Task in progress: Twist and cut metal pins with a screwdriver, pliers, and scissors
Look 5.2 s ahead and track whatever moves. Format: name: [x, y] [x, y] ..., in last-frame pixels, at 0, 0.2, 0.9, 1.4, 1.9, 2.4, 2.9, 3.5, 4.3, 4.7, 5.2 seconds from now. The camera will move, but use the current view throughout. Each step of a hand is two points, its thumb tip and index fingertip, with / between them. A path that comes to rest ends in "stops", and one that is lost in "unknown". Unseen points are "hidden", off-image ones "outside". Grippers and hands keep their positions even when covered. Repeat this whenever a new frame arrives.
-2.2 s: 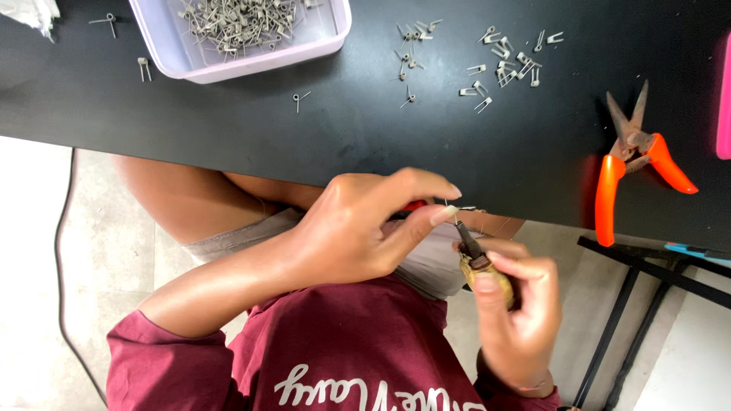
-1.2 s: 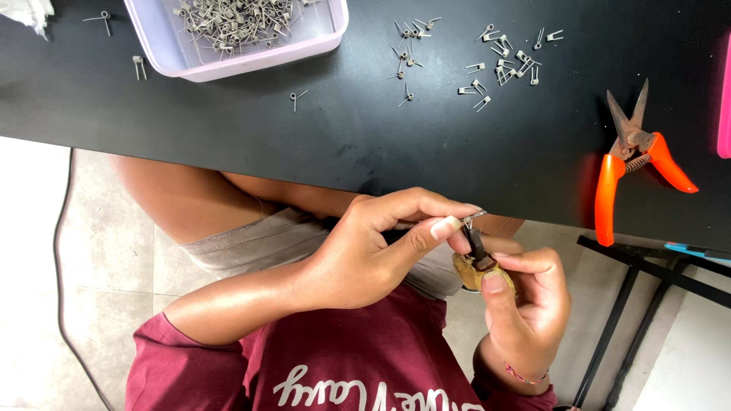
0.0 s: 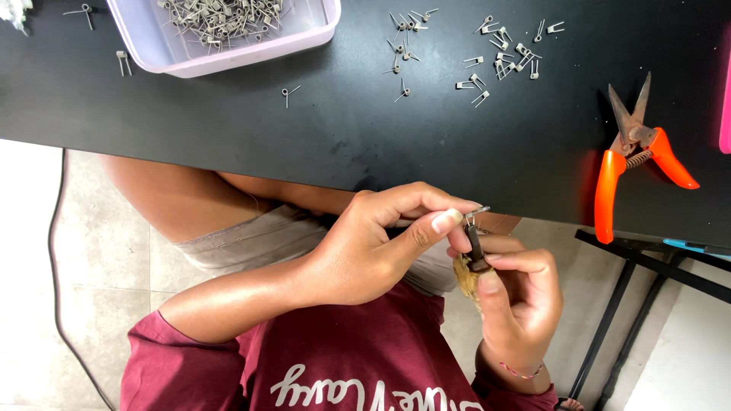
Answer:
pliers with yellowish handles: [476, 263] [480, 265] [480, 262] [486, 267] [486, 268] [485, 273] [485, 275] [486, 272] [483, 267] [484, 278] [487, 269]
small red and black screwdriver: [408, 220] [402, 219] [407, 221] [411, 221] [418, 219] [428, 216] [420, 211] hidden hidden [422, 245] [415, 236]
coiled metal pin: [469, 216] [466, 211] [468, 215] [474, 220] [473, 205] [474, 211] [465, 212] [467, 234] [462, 229] [467, 239] [467, 230]
left hand: [450, 218]/[478, 214] [447, 211]/[466, 230] [447, 218]/[476, 212] [454, 219]/[487, 209] [462, 205]/[472, 187] [434, 205]/[471, 195] [451, 207]/[465, 194] [448, 231]/[471, 229] [443, 225]/[468, 221] [446, 254]/[461, 232] [447, 240]/[448, 203]
right hand: [487, 275]/[494, 267] [503, 271]/[498, 252] [488, 278]/[498, 264] [483, 279]/[511, 274] [481, 279]/[504, 278] [482, 285]/[506, 284] [480, 287]/[504, 286] [485, 285]/[509, 276] [482, 278]/[504, 272] [482, 292]/[507, 282] [485, 280]/[509, 275]

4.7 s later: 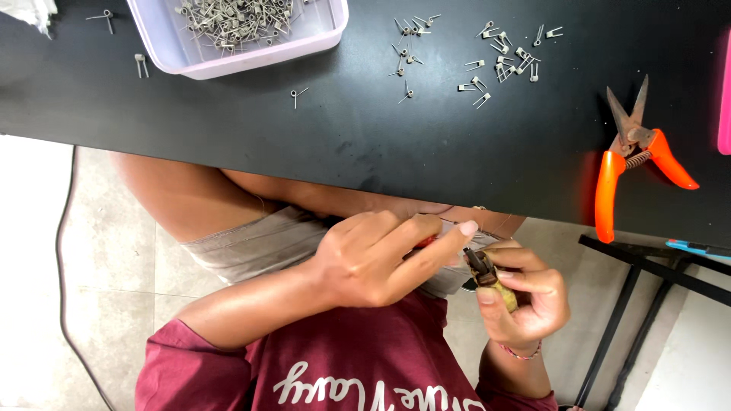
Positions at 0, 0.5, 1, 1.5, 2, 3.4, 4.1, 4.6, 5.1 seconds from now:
pliers with yellowish handles: [487, 277] [489, 268] [486, 269] [486, 272] [483, 269] [488, 287] [501, 303] [478, 309] [483, 299]
small red and black screwdriver: [426, 241] [419, 234] [424, 233] [430, 233] [407, 229] [427, 237] [413, 260] [400, 280] [407, 277]
coiled metal pin: [469, 237] [470, 229] [465, 228] [474, 229] [466, 227] [469, 238] [461, 307] [441, 302] [434, 293]
left hand: [450, 250]/[464, 228] [450, 238]/[451, 203] [445, 230]/[467, 219] [457, 236]/[471, 213] [449, 227]/[460, 192] [437, 236]/[458, 232] [447, 304]/[452, 294] [436, 284]/[437, 290] [429, 282]/[436, 294]
right hand: [485, 291]/[509, 281] [487, 280]/[511, 274] [483, 284]/[507, 276] [485, 283]/[508, 278] [480, 282]/[506, 276] [497, 298]/[510, 291] [512, 320]/[519, 296] [480, 331]/[496, 314] [473, 322]/[498, 316]

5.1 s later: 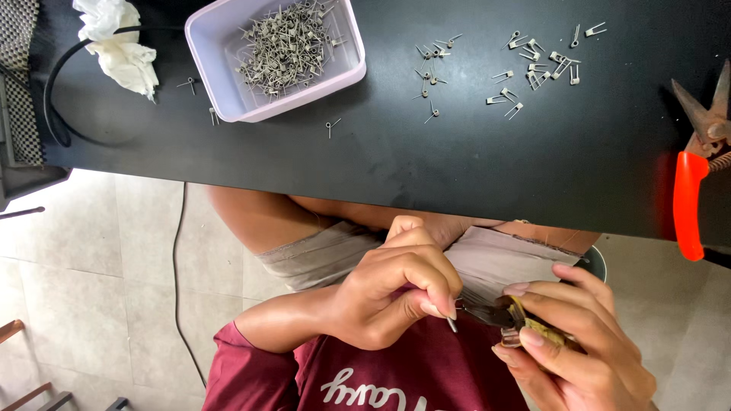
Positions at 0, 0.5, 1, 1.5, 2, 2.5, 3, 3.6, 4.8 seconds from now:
pliers with yellowish handles: [513, 320] [497, 308] [473, 302] [448, 312] [450, 301] [452, 300] [448, 296] [449, 306] [450, 401]
small red and black screwdriver: [418, 293] [428, 290] [415, 282] [402, 274] [410, 264] [417, 261] [410, 265] [409, 277] [426, 287]
coiled metal pin: [452, 311] [457, 318] [445, 342] [479, 298] [488, 280] [489, 275] [488, 276] [485, 302] [471, 333]
left hand: [436, 299]/[448, 311] [441, 311]/[451, 315] [441, 335]/[439, 342] [443, 283]/[442, 295] [446, 270]/[458, 273] [452, 264]/[455, 272] [446, 272]/[447, 275] [445, 290]/[449, 301] [413, 351]/[445, 317]
right hand: [504, 343]/[527, 338] [520, 341]/[525, 326] [520, 326]/[532, 310] [512, 341]/[528, 325] [513, 335]/[542, 324] [508, 332]/[533, 321] [510, 334]/[534, 320] [516, 341]/[522, 322] [479, 357]/outside

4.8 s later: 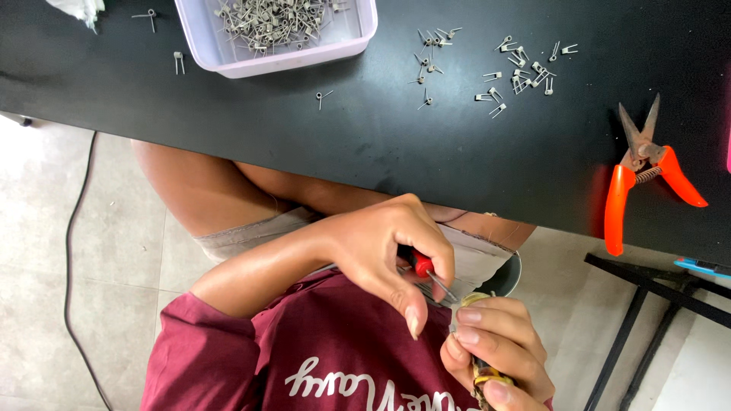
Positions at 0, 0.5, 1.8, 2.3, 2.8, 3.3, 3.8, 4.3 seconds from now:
pliers with yellowish handles: [485, 368] [494, 375] [510, 340] [505, 340] [503, 321] [474, 268] stops
small red and black screwdriver: [424, 266] [431, 287] [442, 277] [434, 275] [419, 276] [417, 253] [453, 221] [499, 192]
orange-handled scissors: [644, 158] [644, 158] [644, 158] [644, 158] [644, 158] [644, 158] [651, 156] [541, 231]
coiled metal pin: [456, 313] hidden hidden hidden hidden hidden hidden [566, 198]
left hand: [416, 328]/[437, 297] [446, 318]/[467, 318] [460, 314]/[472, 316] [452, 308]/[453, 316] [449, 307]/[464, 303] [456, 254]/[457, 263] [497, 223]/[498, 223] [554, 188]/[545, 200]
right hand: [458, 337]/[497, 382] [464, 335]/[501, 380] [479, 332]/[501, 322] [458, 328]/[492, 327] [460, 331]/[494, 305] [459, 267]/[472, 237] [629, 174]/[689, 148] [528, 277]/[565, 231]

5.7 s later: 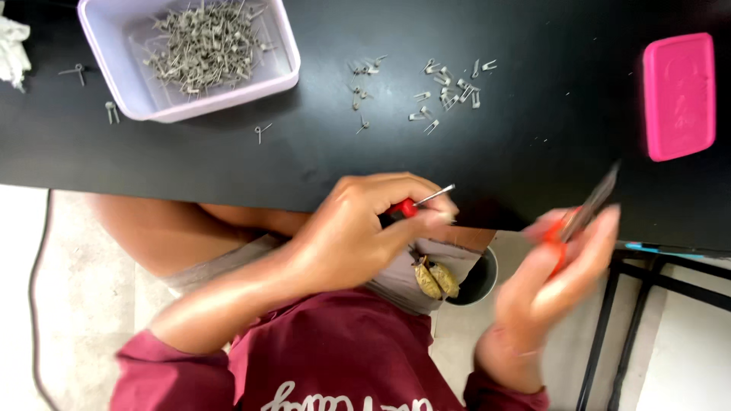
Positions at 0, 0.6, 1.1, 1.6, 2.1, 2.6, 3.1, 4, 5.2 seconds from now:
small red and black screwdriver: [405, 208] [381, 194] [322, 239] [318, 245] [313, 251] [316, 257] [309, 256] [319, 260] [366, 274]
orange-handled scissors: [569, 228] [572, 157] stops
coiled metal pin: hidden hidden [399, 181] [400, 180] [408, 159] hidden hidden hidden hidden
coiled metal pin: [364, 124] [364, 124] [364, 124] [364, 124] [364, 124] hidden hidden [368, 182] [419, 275]
coiled metal pin: [355, 106] [355, 106] [355, 106] [355, 106] [355, 106] hidden hidden [384, 169] [381, 171]
coiled metal pin: [363, 95] [363, 95] [363, 95] [363, 95] [363, 95] [364, 122] [364, 149] [373, 165] [373, 165]
left hand: [443, 215]/[446, 217] [385, 176]/[398, 157] [339, 217]/[354, 204] [345, 221]/[353, 209] [343, 226]/[349, 216] [339, 229]/[349, 220] [335, 232]/[342, 221] [350, 231]/[358, 227] [404, 277]/[396, 268]
right hand: [559, 243]/[608, 214] [515, 193]/[520, 172] [424, 188]/[409, 173] [412, 208]/[399, 197] [406, 195]/[405, 173] [357, 127]/[350, 107] [366, 170]/[357, 158] [375, 179]/[369, 180] [420, 273]/[440, 272]

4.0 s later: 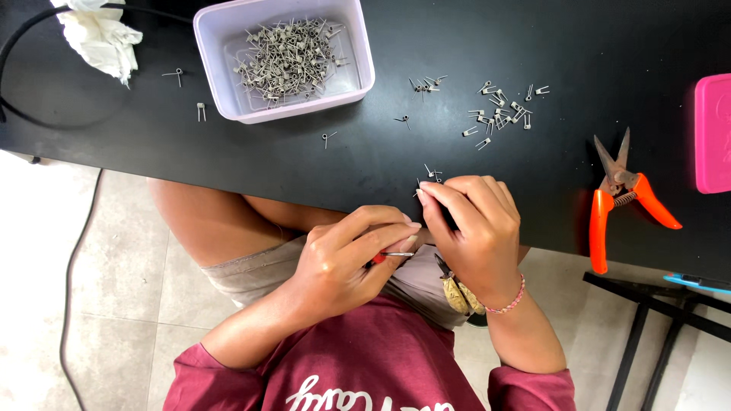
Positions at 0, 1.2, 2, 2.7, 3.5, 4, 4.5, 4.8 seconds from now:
pliers with yellowish handles: [457, 290] [457, 290] [483, 299] [479, 276] [476, 280] [476, 288] stops
small red and black screwdriver: [378, 258] [421, 275] [419, 249] [406, 237] [403, 242] stops
coiled metal pin: [419, 191] [462, 283] [472, 244] [457, 232] [448, 234] [452, 243] stops
left hand: [408, 234]/[417, 230] [458, 280]/[450, 272] [461, 247]/[467, 251] [439, 233]/[447, 234] [433, 235]/[440, 212] [434, 245]/[452, 236] stops
right hand: [430, 188]/[424, 188] [460, 283]/[482, 283] [493, 305]/[488, 277] [481, 289]/[496, 282] [474, 295]/[490, 285] [484, 294]/[492, 285] [482, 300]/[491, 287] [479, 297]/[491, 289]

